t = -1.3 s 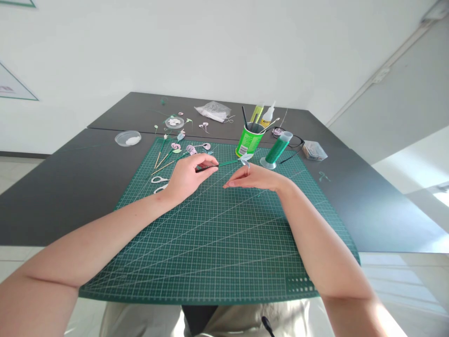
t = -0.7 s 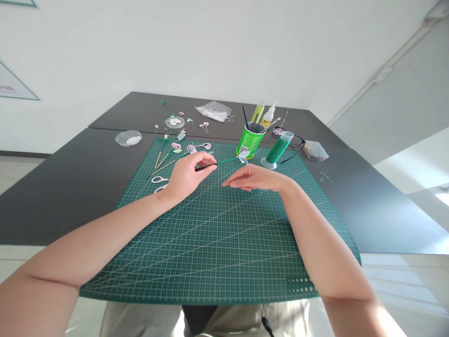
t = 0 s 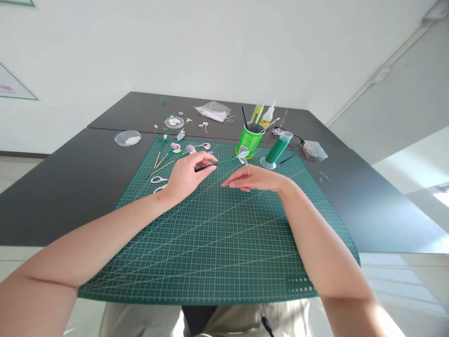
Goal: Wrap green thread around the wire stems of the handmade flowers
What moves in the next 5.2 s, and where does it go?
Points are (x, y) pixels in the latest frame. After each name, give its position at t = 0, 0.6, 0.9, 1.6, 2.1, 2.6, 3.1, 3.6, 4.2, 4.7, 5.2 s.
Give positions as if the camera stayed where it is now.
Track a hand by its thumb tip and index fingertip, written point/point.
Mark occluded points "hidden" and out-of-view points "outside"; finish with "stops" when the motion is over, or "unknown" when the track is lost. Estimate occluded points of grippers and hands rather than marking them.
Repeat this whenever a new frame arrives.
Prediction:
pale blue flower on a green stem: (226, 162) (226, 162) (226, 162) (224, 161) (221, 161) (215, 148) (205, 138) (204, 138) (219, 152) (220, 154) (223, 166)
left hand: (216, 167)/(216, 164) (216, 167)/(217, 164) (216, 167)/(215, 166) (215, 166)/(216, 165) (214, 164)/(215, 167) (210, 155)/(212, 158) (202, 146)/(206, 148) (201, 147)/(205, 148) (213, 159)/(216, 160) (213, 161)/(216, 162) (214, 168)/(216, 171)
right hand: (228, 187)/(222, 189) (229, 187)/(222, 190) (228, 187)/(222, 190) (231, 189)/(223, 191) (233, 189)/(227, 192) (233, 170)/(227, 169) (296, 122)/(285, 135) unknown

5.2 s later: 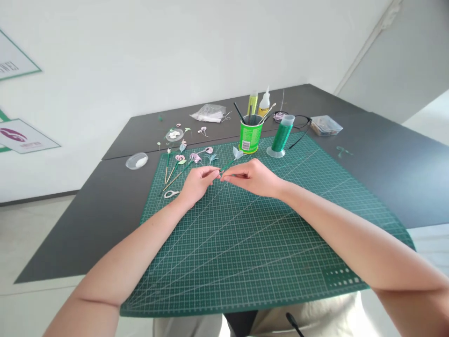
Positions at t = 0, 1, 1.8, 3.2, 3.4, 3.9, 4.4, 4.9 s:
pale blue flower on a green stem: (228, 167) (236, 181) (244, 195) (242, 188) (243, 188) (242, 189) (241, 185) (230, 167)
left hand: (220, 172)/(223, 173) (228, 183)/(226, 188) (233, 193)/(233, 197) (233, 191)/(231, 189) (233, 191)/(232, 185) (232, 192)/(234, 187) (229, 188)/(231, 184) (223, 175)/(224, 171)
right hand: (224, 178)/(221, 184) (235, 162)/(227, 166) (235, 160)/(230, 163) (236, 164)/(231, 167) (236, 166)/(231, 169) (234, 169)/(230, 171) (233, 173)/(229, 175) (232, 181)/(230, 183)

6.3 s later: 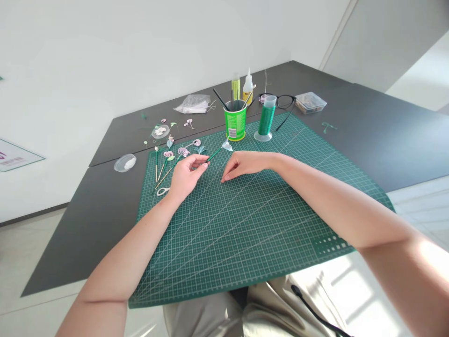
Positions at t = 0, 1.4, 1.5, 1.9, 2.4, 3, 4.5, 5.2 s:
pale blue flower on a green stem: (214, 154) (215, 157) (215, 157) (212, 155) (213, 156) (215, 168) (224, 173) (224, 172)
left hand: (207, 166)/(210, 161) (209, 166)/(210, 161) (209, 166)/(211, 161) (207, 165)/(208, 159) (208, 165)/(208, 160) (213, 171)/(212, 169) (217, 179)/(218, 178) (217, 177)/(215, 179)
right hand: (225, 182)/(222, 184) (224, 179)/(221, 183) (224, 179)/(221, 183) (225, 180)/(220, 183) (225, 182)/(222, 185) (216, 165)/(212, 167) (215, 150)/(216, 168) (221, 140)/(213, 167)

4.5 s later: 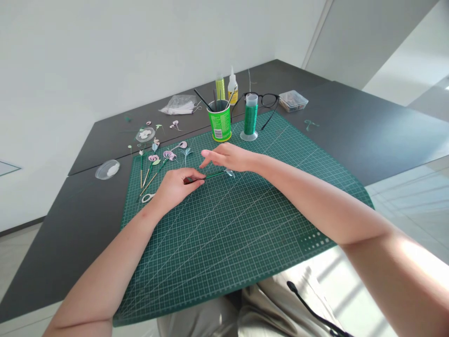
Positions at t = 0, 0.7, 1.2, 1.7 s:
right hand: (199, 152)/(203, 170) (204, 141)/(199, 169) (204, 145)/(200, 171) (204, 146)/(200, 172)

